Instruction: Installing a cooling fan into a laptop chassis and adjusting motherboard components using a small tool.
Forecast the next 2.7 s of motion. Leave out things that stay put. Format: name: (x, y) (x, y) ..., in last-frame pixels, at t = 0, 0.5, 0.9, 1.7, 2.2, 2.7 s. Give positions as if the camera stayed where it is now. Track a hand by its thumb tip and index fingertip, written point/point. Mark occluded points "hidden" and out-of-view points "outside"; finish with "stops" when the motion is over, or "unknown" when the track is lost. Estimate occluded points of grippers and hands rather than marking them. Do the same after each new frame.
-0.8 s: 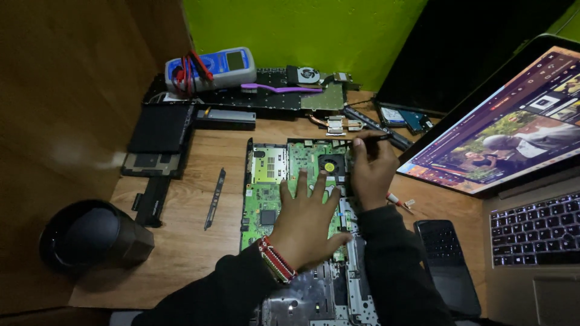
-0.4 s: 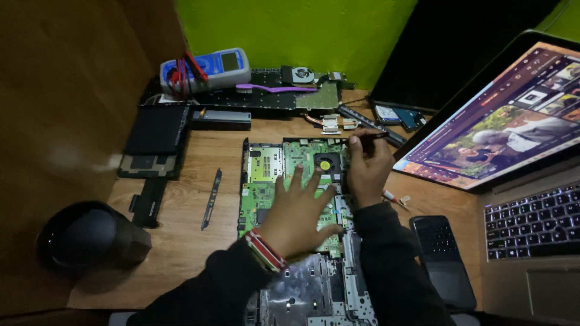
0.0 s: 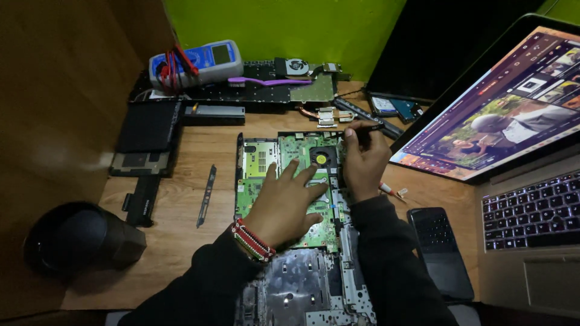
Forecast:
small black screwdriver: (367, 128) (366, 129) (366, 128) (368, 127) (371, 126) (346, 123)
left hand: (319, 220)/(325, 190) (323, 229)/(331, 208) (320, 237)/(332, 202) (321, 239)/(321, 227) (319, 276)/(325, 234) (325, 276)/(322, 235)

